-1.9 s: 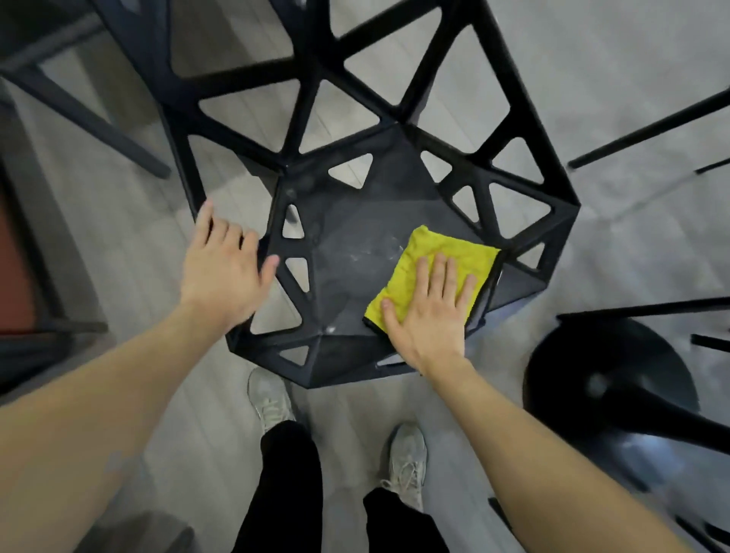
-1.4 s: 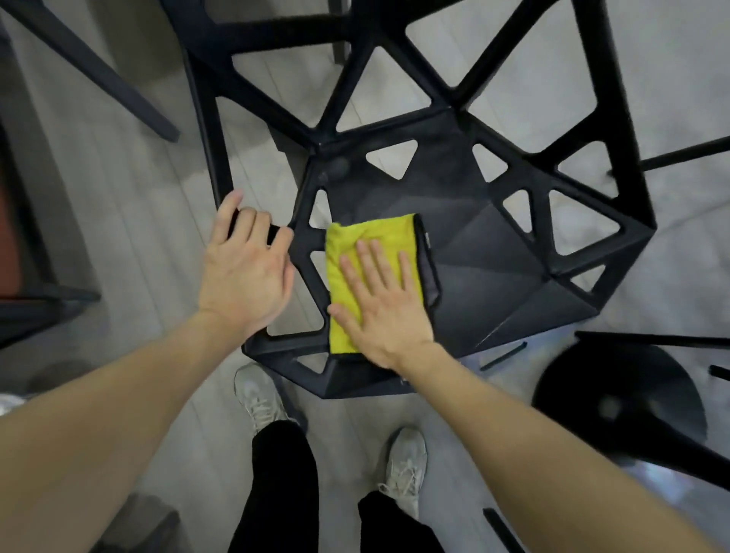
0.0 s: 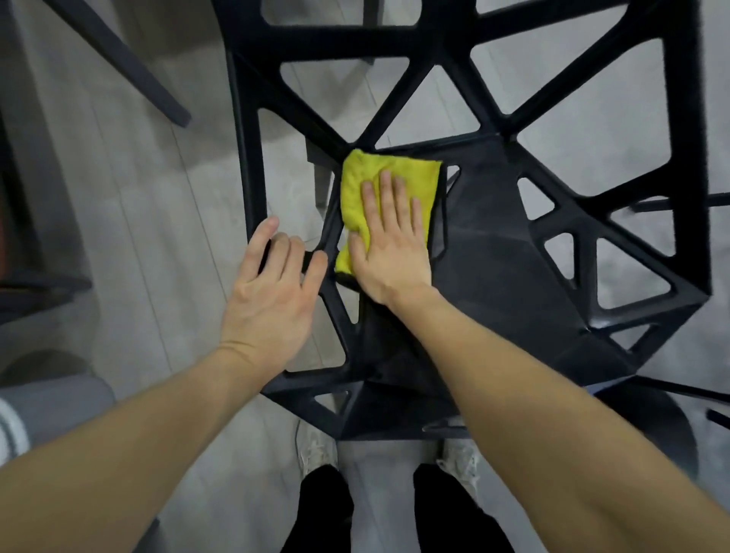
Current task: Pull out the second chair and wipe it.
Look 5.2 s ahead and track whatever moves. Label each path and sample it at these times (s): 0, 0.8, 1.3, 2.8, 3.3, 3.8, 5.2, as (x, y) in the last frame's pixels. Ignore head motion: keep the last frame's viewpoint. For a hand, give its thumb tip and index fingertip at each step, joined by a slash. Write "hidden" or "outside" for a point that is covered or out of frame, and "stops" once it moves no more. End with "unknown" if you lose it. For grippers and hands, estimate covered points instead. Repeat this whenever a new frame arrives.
yellow cleaning cloth: (390, 211) (406, 286) (441, 325) (391, 264) (386, 198) (379, 192) (392, 383)
black geometric lattice chair: (462, 205) (465, 213) (457, 212) (464, 202) (466, 200) (464, 199) (458, 227)
left hand: (292, 270)/(299, 250) (310, 283)/(288, 245) (313, 285)/(287, 248) (311, 285)/(287, 249) (308, 284)/(287, 246) (310, 282)/(288, 246) (306, 274)/(313, 255)
right hand: (359, 233)/(376, 186) (379, 312)/(389, 263) (404, 352)/(415, 298) (356, 296)/(365, 246) (351, 221)/(359, 177) (353, 216)/(356, 174) (357, 402)/(369, 351)

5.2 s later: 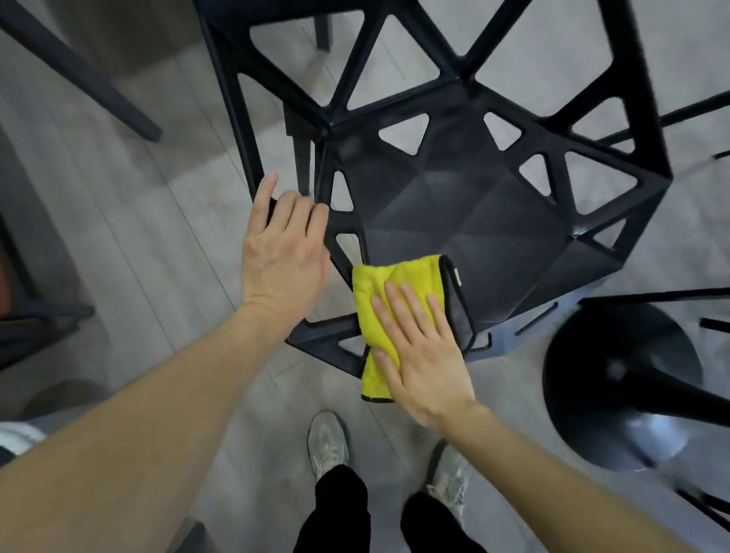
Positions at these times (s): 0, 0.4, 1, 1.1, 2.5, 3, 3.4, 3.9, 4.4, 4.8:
yellow cleaning cloth: (405, 319) (394, 259) (461, 304) (483, 299) (383, 324) (389, 323) (404, 317) (552, 290) (602, 245) (505, 268)
black geometric lattice chair: (439, 160) (451, 184) (441, 183) (444, 193) (428, 238) (436, 229) (438, 233) (429, 199) (437, 197) (429, 185)
left hand: (308, 229)/(311, 214) (310, 228)/(308, 221) (313, 230)/(295, 217) (319, 251)/(298, 247) (305, 280)/(299, 296) (305, 281)/(297, 303) (368, 295)/(356, 284) (424, 281)/(431, 235) (419, 278)/(432, 241) (420, 279)/(431, 235)
right hand: (377, 343)/(378, 295) (367, 279)/(371, 235) (434, 325)/(447, 280) (455, 316)/(471, 273) (368, 355)/(381, 313) (370, 356)/(377, 306) (367, 345)/(387, 299) (502, 298)/(536, 268) (584, 255)/(613, 226) (487, 279)/(491, 240)

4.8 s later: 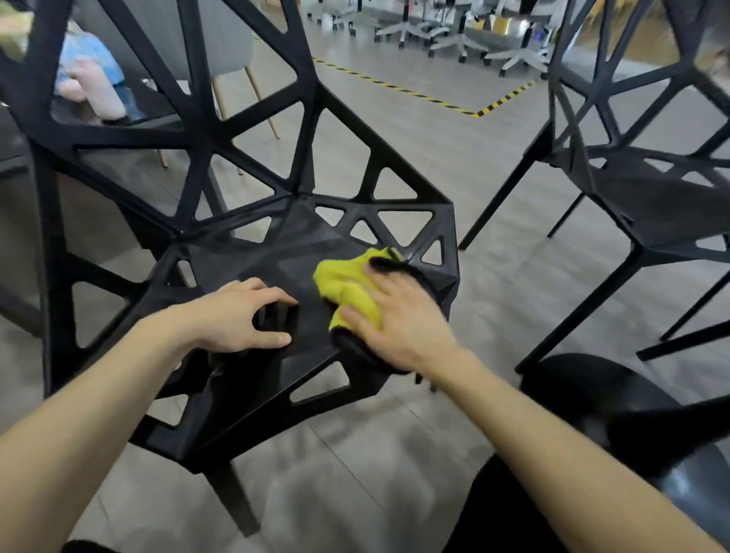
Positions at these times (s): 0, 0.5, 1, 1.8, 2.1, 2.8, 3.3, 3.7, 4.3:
yellow cleaning cloth: (363, 296) (327, 318) (312, 248) (221, 320) (292, 214) (274, 255) (193, 320) (192, 276) (213, 320)
black geometric lattice chair: (268, 245) (265, 246) (253, 249) (258, 237) (239, 242) (244, 231) (256, 233) (253, 235) (261, 234)
left hand: (289, 338)/(295, 299) (257, 319)/(260, 294) (189, 300)/(171, 293) (93, 291)/(50, 221) (98, 279)/(26, 213) (73, 261)/(24, 215) (62, 253)/(31, 210) (45, 257)/(34, 208) (75, 253)/(41, 214)
right hand: (343, 306)/(343, 279) (305, 364)/(295, 319) (284, 274)/(291, 242) (199, 362)/(181, 314) (268, 230)/(284, 199) (246, 275)/(248, 243) (180, 366)/(158, 322) (153, 285)/(167, 256) (201, 343)/(195, 329)

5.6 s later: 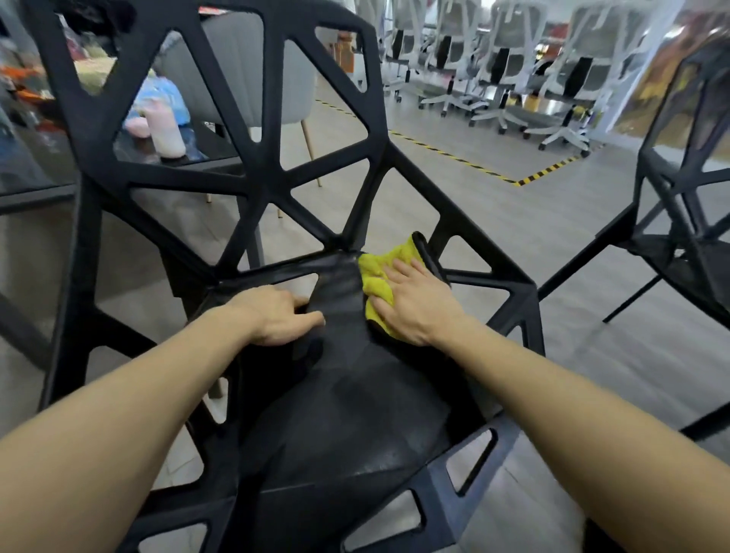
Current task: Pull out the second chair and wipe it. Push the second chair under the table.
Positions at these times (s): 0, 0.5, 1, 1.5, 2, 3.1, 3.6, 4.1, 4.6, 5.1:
yellow cleaning cloth: (394, 283) (382, 355) (382, 407) (177, 182) outside hidden hidden hidden hidden hidden
black geometric lattice chair: (319, 308) (309, 321) (312, 320) (315, 316) (299, 323) (545, 530) (598, 545) stops
left hand: (328, 316)/(314, 313) (327, 323)/(304, 306) (94, 317)/(104, 333) (183, 18)/(162, 94) (162, 44)/(156, 80) unknown
right hand: (371, 293)/(372, 272) (357, 385)/(352, 353) (352, 389)/(384, 417) (162, 141)/(211, 204) outside/(74, 251) unknown

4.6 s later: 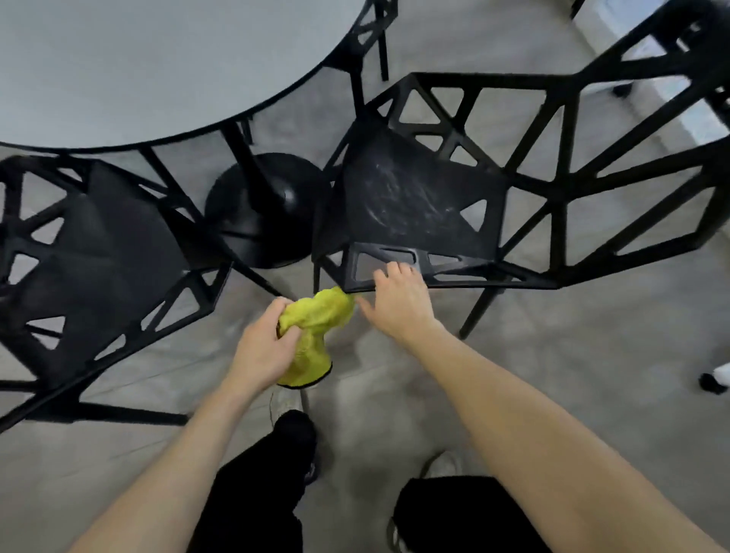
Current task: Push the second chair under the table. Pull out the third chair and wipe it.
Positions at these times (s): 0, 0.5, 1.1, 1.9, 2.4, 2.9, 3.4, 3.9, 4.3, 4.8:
yellow cleaning cloth: (310, 334) (401, 433) (491, 473) (460, 436) (492, 424) (537, 503) (653, 400) (549, 330) (546, 333) (544, 326)
black geometric lattice chair: (479, 200) (516, 272) (591, 381) (520, 312) (450, 326) (431, 411) (438, 423) (418, 350) (420, 340) (428, 337)
left hand: (297, 329)/(300, 320) (393, 418)/(395, 401) (454, 408)/(463, 399) (394, 377)/(378, 339) (387, 436)/(380, 422) (386, 526)/(390, 505) (469, 425)/(470, 412) (505, 263)/(496, 233) (514, 246)/(491, 264) (513, 245)/(488, 261)
right hand: (365, 302)/(388, 293) (525, 372)/(542, 390) (504, 452)/(505, 440) (473, 434)/(492, 416) (520, 410)/(517, 395) (543, 474)/(547, 461) (727, 363)/(729, 343) (572, 324)/(578, 324) (558, 332)/(565, 322) (557, 289)/(568, 300)

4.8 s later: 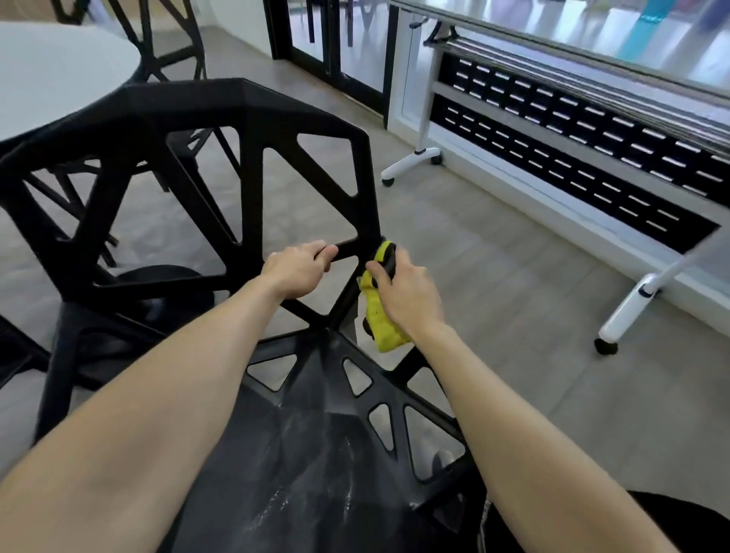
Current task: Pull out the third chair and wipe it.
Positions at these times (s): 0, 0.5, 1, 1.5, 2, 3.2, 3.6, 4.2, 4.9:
yellow cleaning cloth: (382, 302) (375, 290) (377, 285) (436, 389) (401, 376) (321, 215) (237, 170) (167, 173) (203, 161)
black geometric lattice chair: (285, 365) (282, 366) (283, 359) (283, 369) (261, 392) (256, 388) (227, 391) (210, 379) (210, 381)
left hand: (332, 242)/(322, 267) (328, 241)/(318, 265) (327, 236)/(318, 260) (326, 232)/(317, 258) (301, 252)/(295, 280) (268, 317)/(286, 276) (35, 198)/(13, 170) outside outside
right hand: (372, 260)/(392, 271) (370, 251)/(386, 260) (371, 259)/(391, 261) (439, 386)/(460, 379) (399, 366)/(421, 354) (343, 207)/(346, 195) (195, 156)/(235, 104) (88, 133)/(135, 112) (138, 113)/(184, 107)

